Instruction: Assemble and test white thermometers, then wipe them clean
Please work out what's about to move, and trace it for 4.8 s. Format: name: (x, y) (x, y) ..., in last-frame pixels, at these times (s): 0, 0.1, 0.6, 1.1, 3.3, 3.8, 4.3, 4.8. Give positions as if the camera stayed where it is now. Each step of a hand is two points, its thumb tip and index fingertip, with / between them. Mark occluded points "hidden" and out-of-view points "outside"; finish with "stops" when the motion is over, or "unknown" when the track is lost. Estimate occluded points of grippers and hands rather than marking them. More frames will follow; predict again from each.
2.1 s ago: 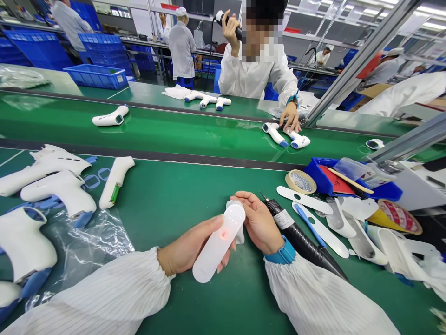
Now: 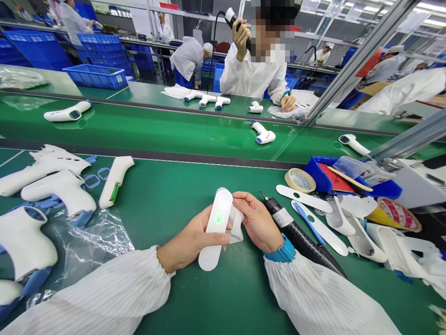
white thermometer: (115, 180) (115, 180) (115, 180) (115, 180) (115, 180) (115, 180) (115, 180) (123, 173)

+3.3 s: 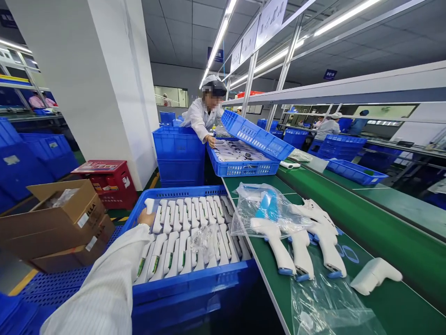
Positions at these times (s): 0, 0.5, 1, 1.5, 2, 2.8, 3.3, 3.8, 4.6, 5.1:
white thermometer: (374, 275) (374, 275) (374, 275) (402, 279) hidden hidden hidden hidden hidden hidden

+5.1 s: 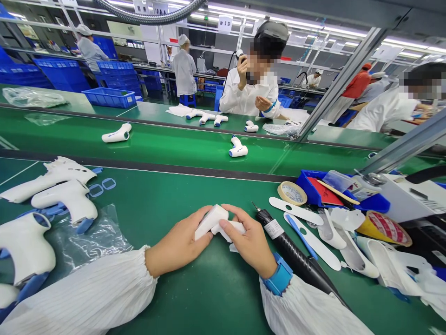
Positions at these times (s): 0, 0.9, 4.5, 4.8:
white thermometer: (210, 221) (213, 226) (215, 232) (216, 233)
white wiping cloth: (233, 233) (231, 229) (367, 173) (257, 224)
left hand: (213, 232)/(218, 208) (210, 236)/(215, 213) (218, 240)/(217, 218) (218, 243)/(219, 219)
right hand: (222, 221)/(220, 208) (230, 221)/(228, 229) (364, 165)/(354, 171) (260, 216)/(253, 212)

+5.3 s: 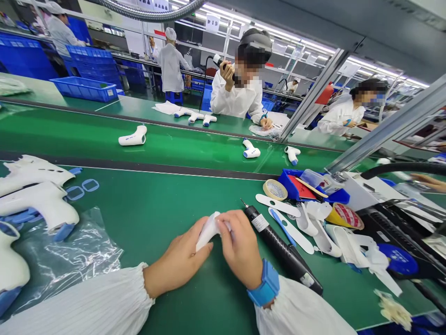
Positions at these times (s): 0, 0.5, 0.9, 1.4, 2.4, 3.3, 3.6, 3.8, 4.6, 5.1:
white thermometer: (208, 231) (210, 231) (207, 230) (210, 229) (215, 239) (208, 241) (210, 237) (211, 235) (213, 239) (209, 231)
white wiping cloth: (226, 225) (229, 221) (231, 219) (234, 217) (233, 242) (226, 230) (227, 240) (235, 229) (231, 238) (246, 223)
left hand: (210, 240)/(211, 216) (211, 241)/(213, 217) (211, 239)/(212, 218) (212, 240)/(211, 217) (200, 246)/(210, 237) (206, 250)/(213, 245) (204, 250)/(211, 242) (208, 248)/(214, 236) (200, 252)/(210, 242) (210, 245)/(215, 227)
right hand: (220, 224)/(212, 224) (222, 225)/(215, 227) (221, 225)/(214, 227) (234, 209)/(231, 211) (223, 216)/(222, 231) (217, 225)/(215, 213) (222, 212)/(211, 224) (240, 204)/(220, 210) (220, 214)/(217, 234) (245, 210)/(224, 206)

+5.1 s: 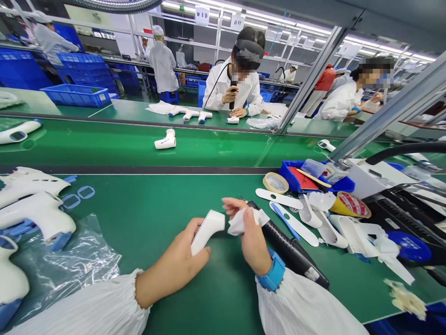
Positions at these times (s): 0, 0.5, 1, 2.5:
white thermometer: (207, 231) (206, 244) (215, 246) (202, 226)
white wiping cloth: (243, 221) (222, 232) (232, 255) (233, 230)
left hand: (208, 246)/(213, 226) (205, 251)/(213, 242) (204, 247)/(218, 229) (207, 236)/(216, 218)
right hand: (241, 207)/(220, 204) (211, 217)/(210, 224) (210, 230)/(209, 237) (221, 209)/(213, 210)

